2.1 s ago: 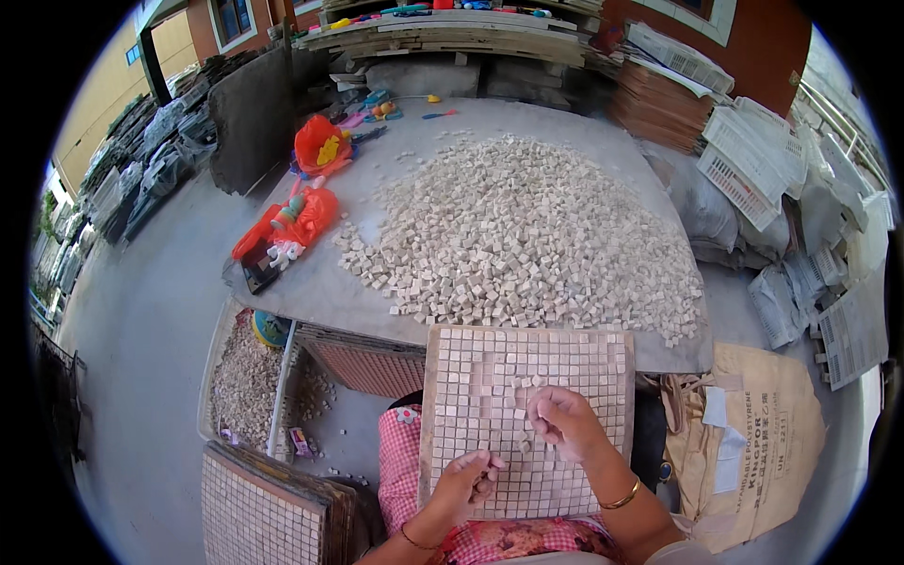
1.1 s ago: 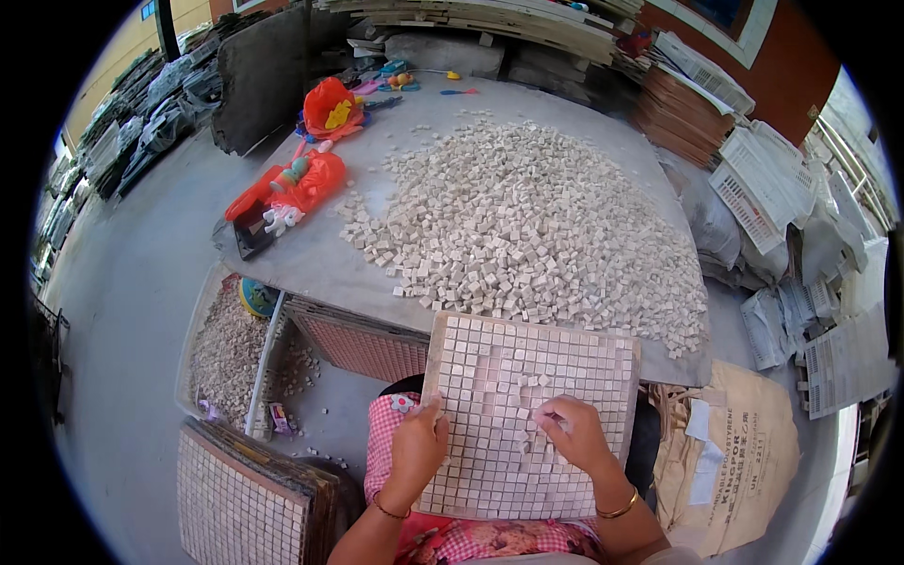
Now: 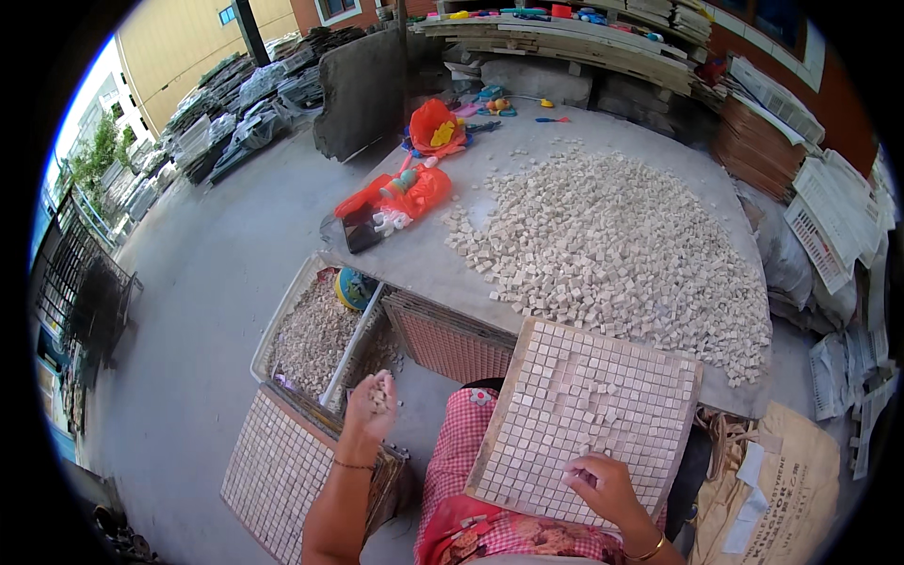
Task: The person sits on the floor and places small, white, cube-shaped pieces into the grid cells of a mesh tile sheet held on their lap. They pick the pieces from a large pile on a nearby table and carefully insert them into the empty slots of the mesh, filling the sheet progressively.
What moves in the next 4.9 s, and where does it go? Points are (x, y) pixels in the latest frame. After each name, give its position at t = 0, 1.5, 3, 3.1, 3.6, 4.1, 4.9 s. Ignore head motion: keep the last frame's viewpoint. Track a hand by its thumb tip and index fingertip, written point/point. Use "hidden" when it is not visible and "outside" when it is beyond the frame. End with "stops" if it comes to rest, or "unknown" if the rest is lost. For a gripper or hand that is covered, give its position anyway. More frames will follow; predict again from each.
square grid tray of white mosaic tiles: (588, 421) (599, 424) (611, 416) (609, 415) (608, 416) (613, 426) (620, 426)
left hand: (371, 376)/(381, 378) (531, 416)/(509, 372) (484, 441)/(493, 429) (481, 444)/(486, 434) (480, 443)/(478, 426) (469, 449)/(472, 427) (477, 466)/(477, 452)
right hand: (566, 481)/(571, 469) (596, 396)/(601, 386) (686, 485)/(681, 482) (688, 484)/(683, 482) (683, 481)/(678, 477) (686, 459)/(692, 454) (675, 454)/(683, 454)

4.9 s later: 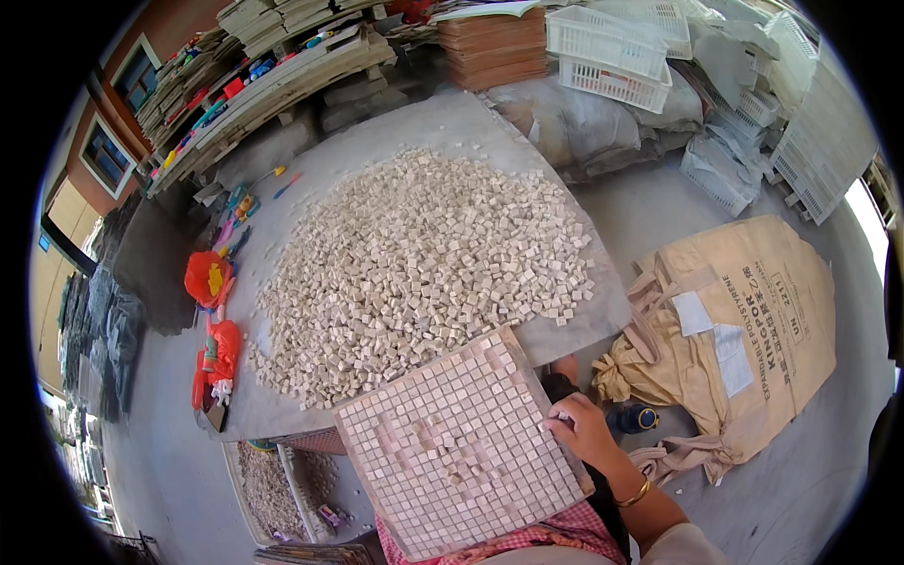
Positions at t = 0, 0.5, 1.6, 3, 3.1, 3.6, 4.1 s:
left hand: (400, 526)/(395, 515) (399, 527)/(397, 521) (455, 501)/(455, 495) (457, 489)/(454, 483) (457, 490)/(454, 485) (464, 484)/(462, 478) (462, 487)/(464, 479)
right hand: (548, 424)/(557, 418) (555, 420)/(559, 413) (506, 468)/(508, 463) (492, 472)/(494, 468) (493, 472)/(495, 467) (478, 468)/(477, 459) (474, 456)/(478, 452)

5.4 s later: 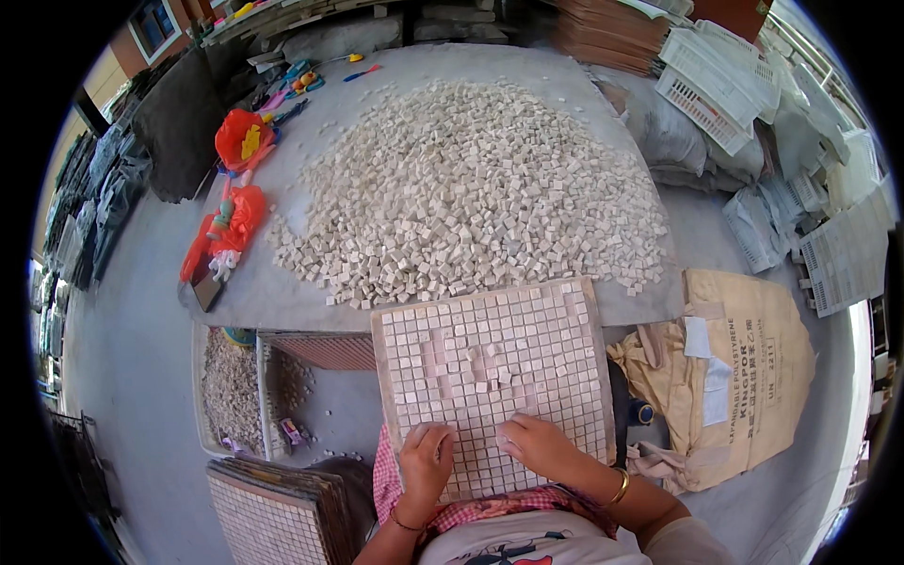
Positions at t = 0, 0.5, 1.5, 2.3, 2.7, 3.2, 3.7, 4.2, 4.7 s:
left hand: (449, 438)/(449, 433) (456, 478)/(459, 471) (482, 499)/(484, 491) (483, 403)/(488, 390) (486, 396)/(489, 390) (484, 416)/(496, 408) (465, 440)/(472, 436) (467, 442)/(476, 438) (468, 445)/(477, 442)
right hand: (503, 445)/(506, 435) (527, 450)/(528, 442) (522, 409)/(522, 396) (518, 402)/(520, 395) (525, 384)/(509, 373) (507, 395)/(507, 379) (493, 365)/(491, 352) (499, 365)/(493, 354) (501, 361)/(498, 354)

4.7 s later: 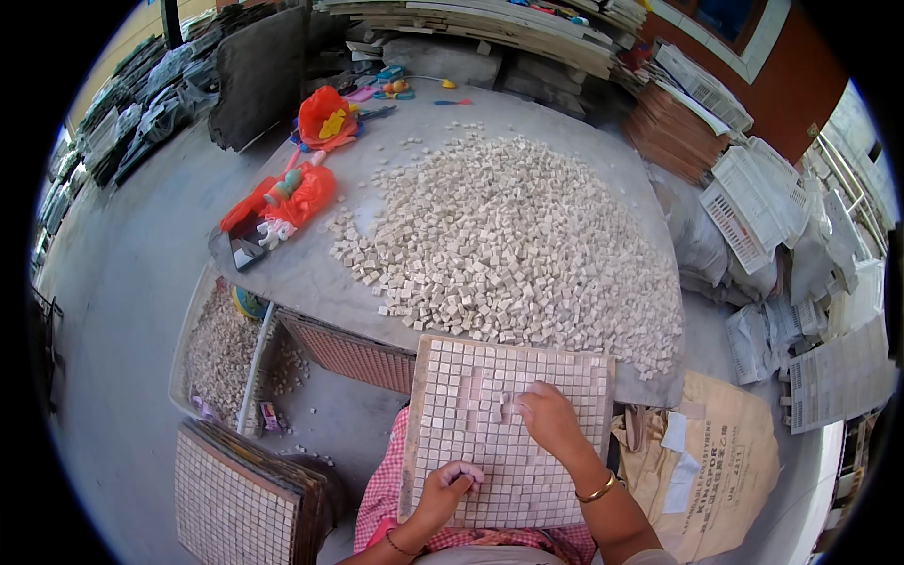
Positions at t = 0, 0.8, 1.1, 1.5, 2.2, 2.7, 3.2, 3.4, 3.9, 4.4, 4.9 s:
left hand: (471, 478)/(480, 477) (476, 469)/(491, 466) (470, 479)/(483, 478) (470, 427)/(475, 419) (446, 439)/(449, 425) (433, 457)/(437, 452) (453, 466)/(454, 462) (472, 455)/(471, 446) (470, 447)/(466, 441) (458, 451)/(461, 443) (452, 449)/(453, 442)
right hand: (522, 409)/(521, 403) (501, 433)/(502, 421) (507, 422)/(507, 407) (506, 424)/(506, 412) (500, 419)/(497, 416) (497, 424)/(497, 418) (494, 417)/(496, 414) (520, 422)/(522, 418) (479, 452)/(480, 441) (479, 452)/(476, 446) (573, 429)/(573, 424)

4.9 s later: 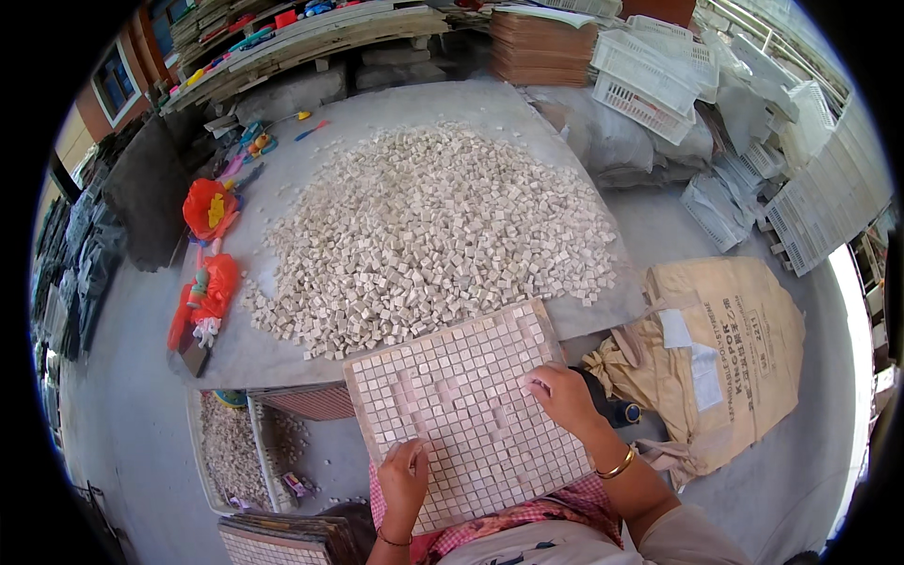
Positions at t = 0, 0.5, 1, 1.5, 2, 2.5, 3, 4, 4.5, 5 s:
square grid tray of white mosaic tiles: (469, 415) (469, 415) (466, 415) (486, 444) (487, 422) (476, 412) stops
few small white tile cubes: hidden hidden hidden hidden hidden hidden hidden (381, 270) (358, 275) (367, 276)
few small white tile cubes: hidden hidden hidden hidden hidden hidden hidden (443, 250) (419, 257) (423, 264)
left hand: (424, 452)/(422, 446) (426, 471)/(426, 469) (363, 447)/(369, 453) (376, 456)/(386, 469) (391, 428)/(400, 438) (237, 445)/(224, 458) (417, 309)/(410, 294) (367, 275)/(369, 263) (362, 274)/(363, 263) (391, 285)/(385, 286)
right hand: (530, 388)/(528, 382) (521, 385)/(524, 380) (555, 382)/(563, 363) (575, 419)/(583, 397) (587, 391)/(591, 375) (618, 360)/(616, 353) (436, 296)/(437, 286) (433, 251)/(431, 249) (413, 259)/(412, 255) (397, 270)/(401, 270)

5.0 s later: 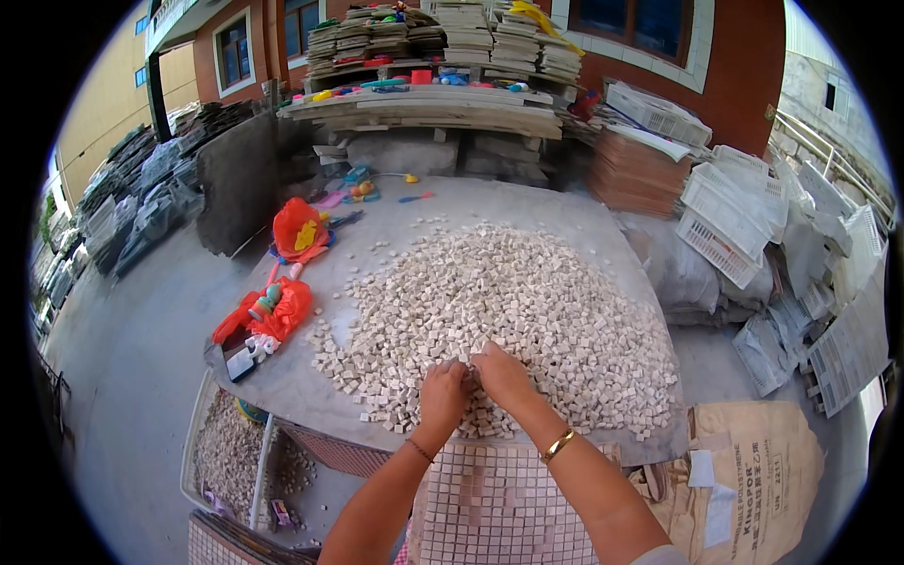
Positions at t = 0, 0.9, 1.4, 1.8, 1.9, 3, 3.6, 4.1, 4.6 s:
few small white tile cubes: (448, 363) (463, 370) hidden hidden hidden (463, 371) (470, 399) hidden hidden
few small white tile cubes: (503, 368) (504, 380) (508, 403) (544, 399) (540, 389) (527, 404) (543, 401) (506, 396) (511, 395)
left hand: (467, 379)/(461, 377) (468, 372)/(465, 373) (484, 400)/(478, 395) (486, 400)/(481, 397) (489, 398)/(485, 396) (468, 374)/(467, 375) (478, 402)/(475, 408) (483, 415)/(478, 407) (483, 412)/(479, 407)
right hand: (478, 366)/(480, 367) (502, 385)/(504, 374) (500, 405)/(507, 402) (541, 385)/(533, 386) (527, 390)/(525, 386) (513, 403)/(514, 398) (532, 394)/(529, 395) (503, 396)/(509, 392) (510, 393)/(514, 390)

